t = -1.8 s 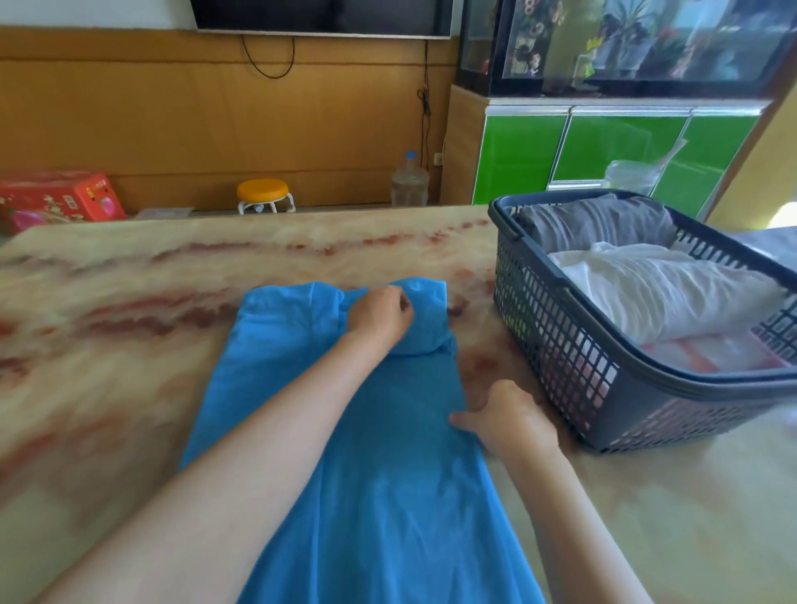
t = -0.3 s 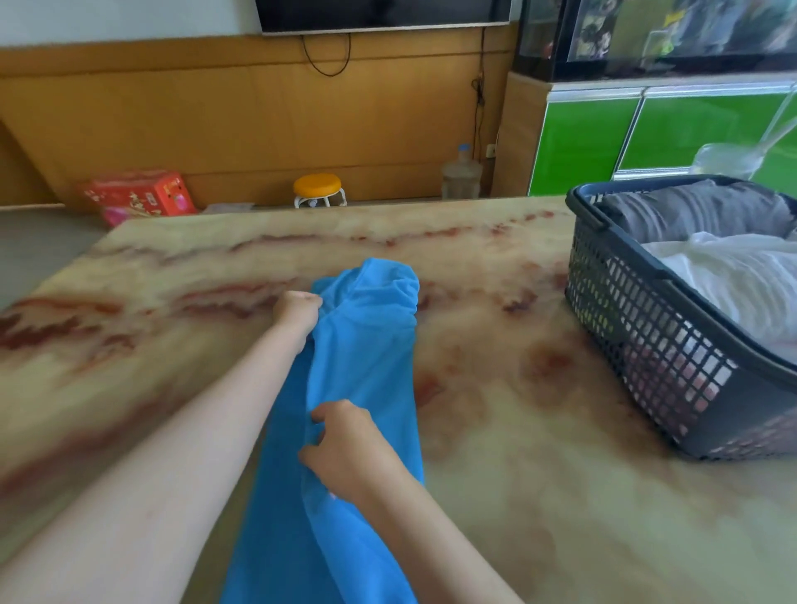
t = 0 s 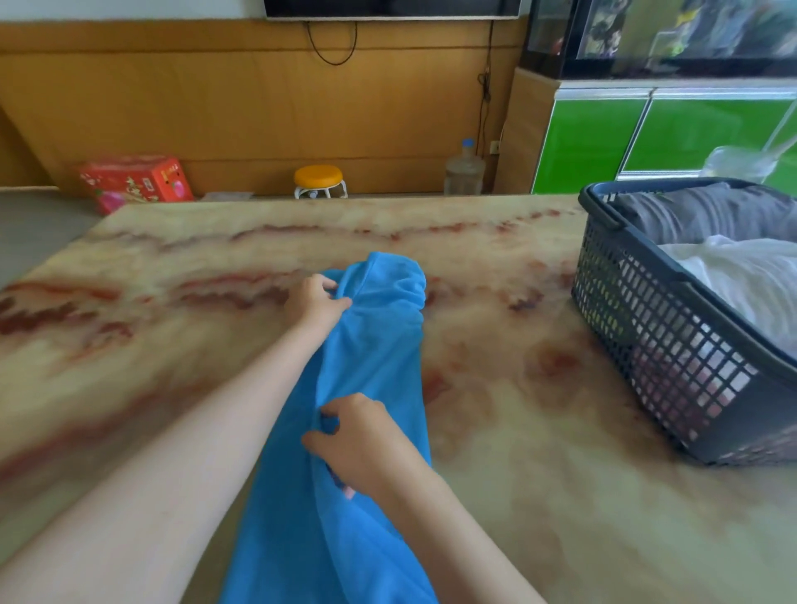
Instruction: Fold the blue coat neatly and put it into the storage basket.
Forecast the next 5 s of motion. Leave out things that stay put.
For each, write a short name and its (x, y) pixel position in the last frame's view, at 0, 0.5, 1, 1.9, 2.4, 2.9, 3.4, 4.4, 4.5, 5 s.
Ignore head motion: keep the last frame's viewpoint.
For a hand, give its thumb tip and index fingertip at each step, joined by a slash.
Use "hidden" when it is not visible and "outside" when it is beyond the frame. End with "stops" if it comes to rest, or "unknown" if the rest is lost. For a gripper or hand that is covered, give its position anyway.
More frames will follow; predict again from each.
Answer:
blue coat: (355, 417) (366, 428) (370, 414) (363, 523) (336, 570) (326, 564) (329, 551) outside outside (347, 426)
left hand: (350, 296)/(337, 288) (403, 261)/(393, 236) (383, 248)/(380, 252) (291, 543)/(317, 534) outside outside outside outside outside (263, 465)/(258, 460)
right hand: (314, 432)/(325, 433) (406, 370)/(417, 348) (427, 367)/(414, 347) outside/(455, 558) outside outside outside outside outside (437, 453)/(427, 454)

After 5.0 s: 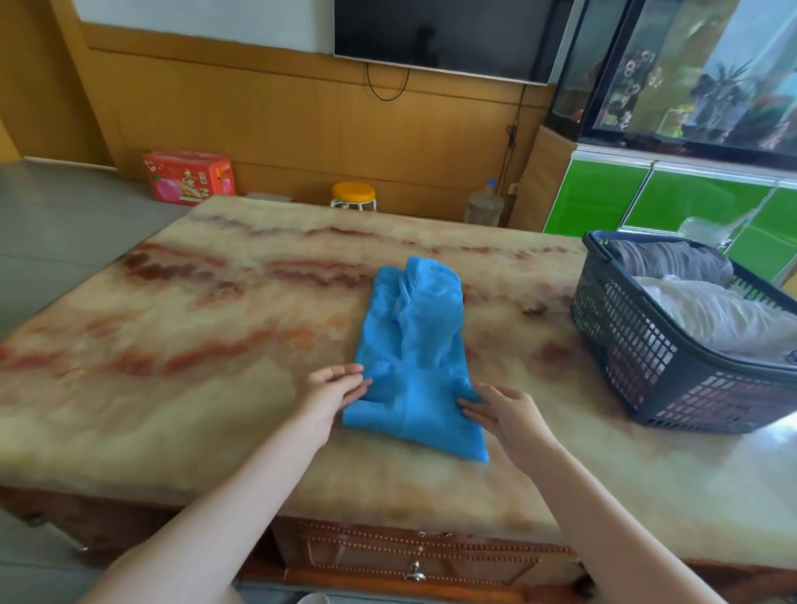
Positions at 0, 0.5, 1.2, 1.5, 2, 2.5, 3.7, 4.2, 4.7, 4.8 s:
blue coat: (417, 361) (417, 360) (419, 385) (412, 372) (416, 374) (416, 378) (414, 370) (412, 389) (408, 383) (409, 383)
left hand: (360, 378)/(361, 372) (394, 453)/(397, 399) (376, 386)/(371, 401) (370, 380)/(359, 392) (379, 369)/(384, 378) (379, 376)/(385, 377) (380, 418)/(382, 389) (370, 381)/(335, 405) (372, 383)/(369, 346) (377, 390)/(389, 378)
right hand: (474, 386)/(465, 389) (441, 469)/(445, 411) (480, 394)/(480, 416) (458, 378)/(463, 357) (444, 372)/(462, 327) (463, 393)/(451, 379) (448, 437)/(443, 400) (455, 388)/(483, 419) (430, 411)/(421, 383) (431, 439)/(430, 376)

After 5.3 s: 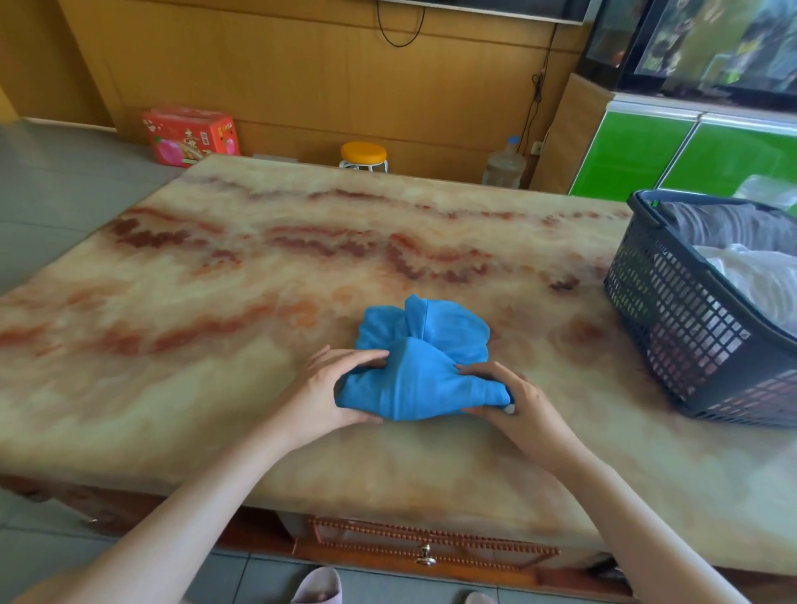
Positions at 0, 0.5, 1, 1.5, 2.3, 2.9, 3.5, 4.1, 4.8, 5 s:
blue coat: (421, 366) (428, 380) (416, 386) (421, 391) (418, 391) (416, 395) (450, 398) (662, 316) outside outside
left hand: (387, 418)/(389, 351) (387, 342)/(384, 346) (390, 348)/(375, 347) (369, 360)/(354, 338) (378, 367)/(396, 356) (380, 396)/(379, 349) (402, 404)/(397, 353) (609, 325)/(581, 266) outside/(788, 296) outside/(768, 317)
right hand: (462, 405)/(460, 372) (477, 362)/(474, 386) (448, 405)/(437, 363) (448, 401)/(449, 370) (448, 405)/(443, 365) (447, 422)/(441, 368) (484, 431)/(476, 366) (715, 350)/(686, 275) outside outside

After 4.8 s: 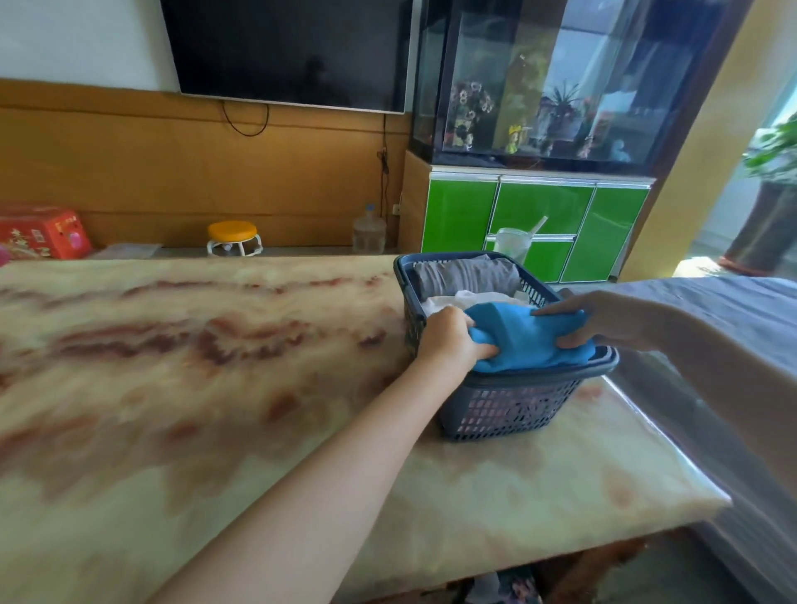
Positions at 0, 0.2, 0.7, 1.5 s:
blue coat: (526, 336) (524, 347) (520, 354) (518, 353)
left hand: (499, 349)/(475, 331) (497, 363)/(473, 348) (491, 367)/(472, 333) (517, 361)/(496, 333)
right hand: (563, 353)/(533, 322) (558, 367)/(530, 343) (560, 373)/(524, 356) (522, 368)/(512, 356)

